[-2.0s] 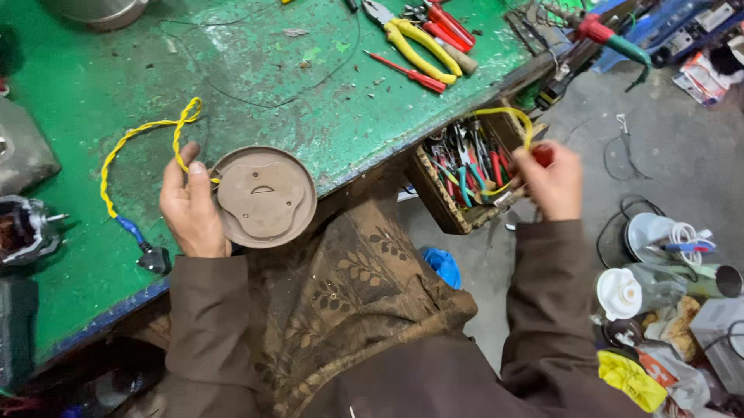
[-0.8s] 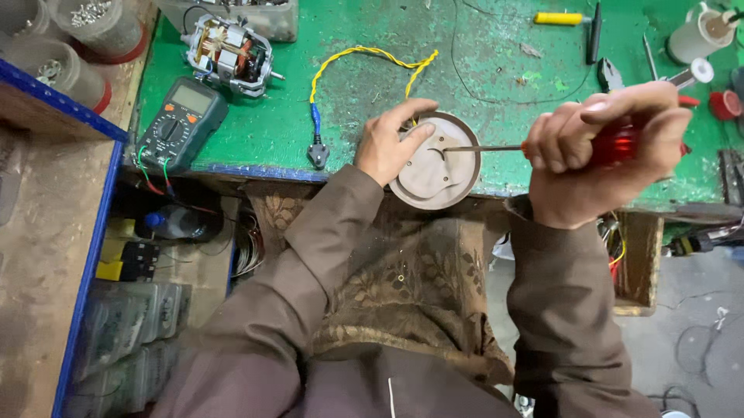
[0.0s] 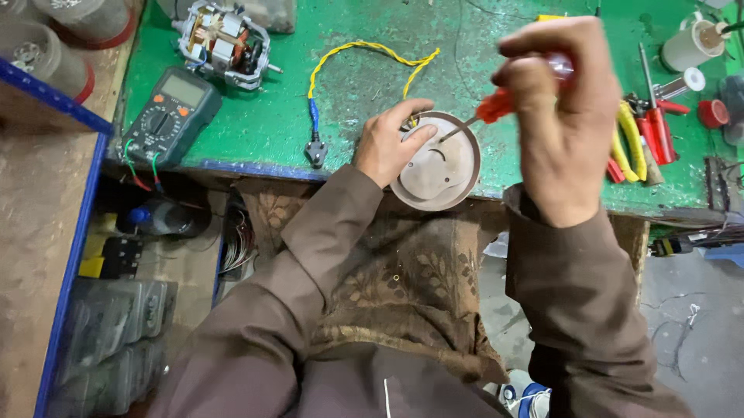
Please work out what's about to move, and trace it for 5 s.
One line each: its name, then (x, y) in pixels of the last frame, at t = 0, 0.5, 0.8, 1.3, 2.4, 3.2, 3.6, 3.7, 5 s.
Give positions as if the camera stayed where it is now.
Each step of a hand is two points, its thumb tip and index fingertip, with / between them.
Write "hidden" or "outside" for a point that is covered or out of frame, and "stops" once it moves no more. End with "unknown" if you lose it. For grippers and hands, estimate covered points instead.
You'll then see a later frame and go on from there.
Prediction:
large red-handled screwdriver: (498, 106) (501, 97) (529, 57) (499, 64) (511, 68) (573, 85) (564, 94) (536, 110) (488, 118)
left hand: (430, 131)/(431, 105) (429, 130)/(429, 106) (431, 127)/(429, 102) (428, 128)/(427, 105) (429, 126)/(430, 104) (424, 119)/(430, 89) (449, 149)/(455, 139) (452, 148)/(452, 142) (456, 143)/(451, 130)
right hand: (523, 55)/(507, 49) (555, 8)/(523, 53) outside outside (469, 115)/(466, 98) (514, 113)/(518, 92) (545, 142)/(530, 132) (523, 154)/(511, 146) (480, 150)/(478, 147)

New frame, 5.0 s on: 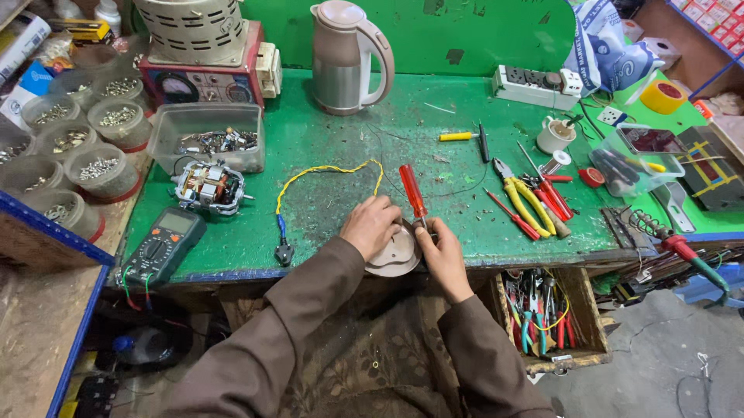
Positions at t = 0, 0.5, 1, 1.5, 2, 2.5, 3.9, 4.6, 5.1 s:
large red-handled screwdriver: (417, 207) (418, 211) (405, 208) (393, 208) (476, 185) (457, 216) (411, 215) (398, 213) (386, 209)
beige cover plate with black connector: (393, 246) (392, 249) (379, 246) stops
left hand: (400, 229)/(394, 220) (402, 219)/(392, 221) (358, 221)/(353, 201) (366, 231)/(370, 209) (376, 265)/(382, 224) (371, 262)/(374, 230) (370, 255)/(368, 233) (368, 255)/(366, 234) (368, 249)/(367, 238)
right hand: (418, 231)/(416, 229) (416, 229)/(418, 228) (397, 229)/(410, 227) (398, 231)/(405, 229) (465, 204)/(473, 192) (442, 225)/(450, 192) (423, 216)/(439, 186) (390, 224)/(426, 202) (381, 197)/(398, 195)

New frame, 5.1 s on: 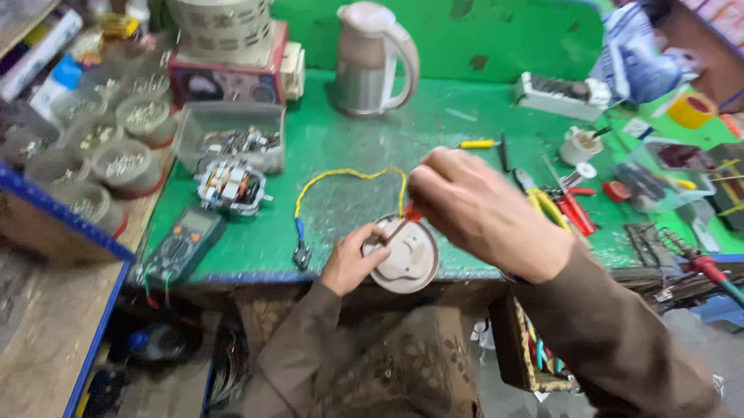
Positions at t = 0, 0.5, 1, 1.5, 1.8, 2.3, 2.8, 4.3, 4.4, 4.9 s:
large red-handled screwdriver: (413, 214) (402, 201) (407, 199) (407, 201) (408, 210) (414, 199) (410, 204) (467, 216) (466, 217) (467, 234)
left hand: (384, 252)/(384, 241) (386, 243)/(387, 236) (384, 248)/(382, 237) (387, 249)/(383, 237) (385, 247)/(384, 239) (387, 249)/(385, 240) (386, 249)/(384, 239) (390, 262)/(385, 238) (395, 268)/(390, 231) (395, 274)/(389, 228)
right hand: (408, 202)/(426, 200) (376, 214)/(389, 212) (389, 223)/(384, 207) (391, 220)/(387, 206) (386, 227)/(387, 212) (396, 223)/(394, 201) (392, 222)/(393, 216) (443, 231)/(440, 221) (435, 230)/(437, 219) (441, 244)/(444, 236)

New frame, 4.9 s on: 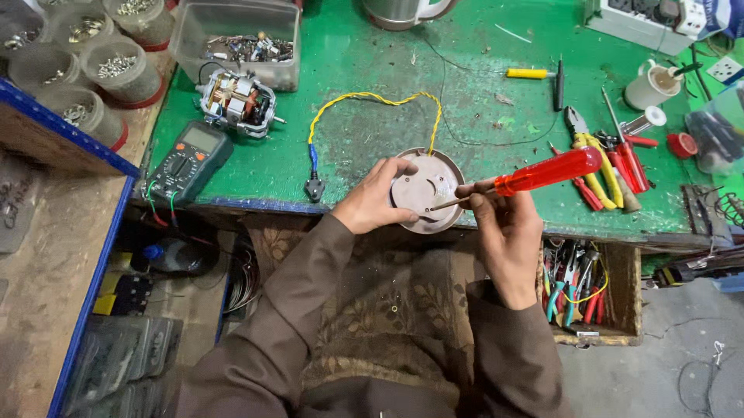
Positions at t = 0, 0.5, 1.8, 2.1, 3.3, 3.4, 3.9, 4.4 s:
large red-handled screwdriver: (507, 186) (481, 187) (487, 194) (502, 191) (491, 171) (496, 183) (483, 188) (492, 180)
right hand: (473, 195)/(478, 186) (456, 199)/(461, 185) (495, 202)/(518, 200) (493, 200)/(556, 176) (434, 193)/(448, 190) (439, 199)/(455, 192) (442, 195)/(440, 185) (444, 196)/(447, 180)

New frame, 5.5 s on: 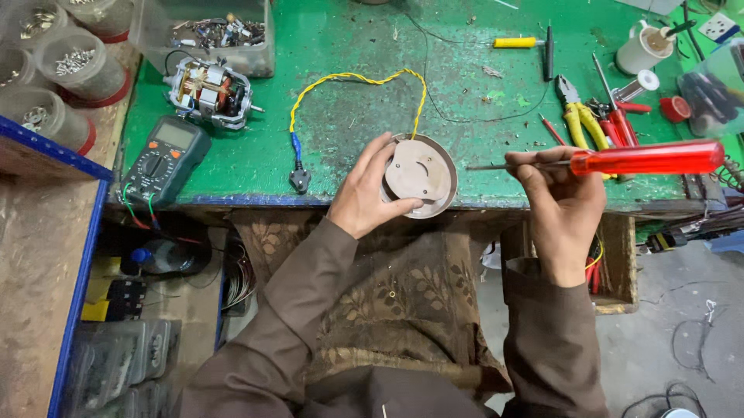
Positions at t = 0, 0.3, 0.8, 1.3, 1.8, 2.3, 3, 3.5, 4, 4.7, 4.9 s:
large red-handled screwdriver: (584, 163) (522, 149) (559, 118) (534, 126) (534, 126) (531, 127) (529, 162) (502, 170) (482, 158) (486, 145) (488, 152)
left hand: (422, 205)/(396, 146) (423, 207)/(401, 156) (418, 213)/(402, 146) (422, 208)/(409, 147) (421, 209)/(414, 141) (427, 205)/(420, 142) (423, 203)/(414, 144) stops
right hand: (518, 165)/(539, 156) (466, 162)/(480, 150) (565, 146)/(562, 138) (476, 174)/(481, 135) (435, 209)/(440, 161) (545, 149)/(557, 145) (480, 177)/(483, 170) (459, 183)/(463, 177) (446, 178)/(455, 172) (447, 175)/(450, 161) (450, 180)/(448, 158)

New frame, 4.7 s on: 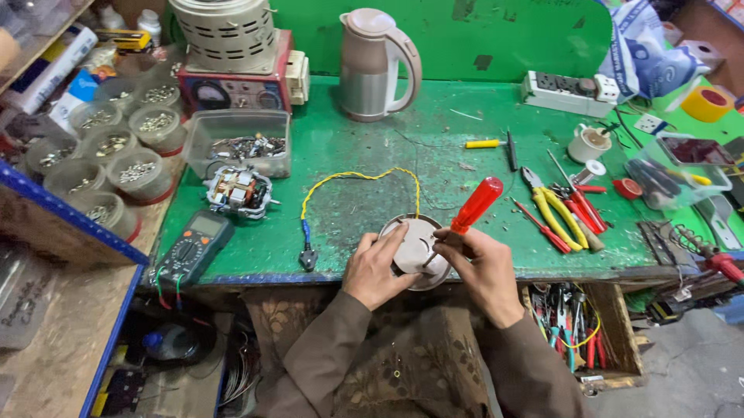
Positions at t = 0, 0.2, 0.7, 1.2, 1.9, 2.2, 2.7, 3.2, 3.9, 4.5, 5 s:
large red-handled screwdriver: (462, 223) (464, 228) (490, 223) (534, 237) (517, 211) (512, 218) stops
beige cover plate with black connector: (415, 245) (416, 247) (419, 245) (420, 243) (416, 235) (409, 235) (457, 215) (475, 219) (474, 218) (473, 215) (467, 219)
left hand: (416, 278)/(406, 226) (416, 278)/(406, 226) (418, 273)/(409, 227) (422, 273)/(407, 225) (420, 262)/(402, 216) (419, 263)/(400, 214) (414, 261)/(390, 213) (409, 252)/(393, 220) (453, 224)/(463, 185) (455, 219)/(449, 209) (454, 217)/(452, 204)
right hand: (434, 249)/(435, 237) (437, 253)/(433, 235) (457, 245)/(458, 230) (495, 246)/(500, 237) (530, 233)/(535, 220) (427, 266)/(419, 232) (463, 231)/(459, 222) (493, 230)/(486, 224) (491, 231)/(486, 218) (487, 229)/(482, 216) (485, 221)/(485, 213)

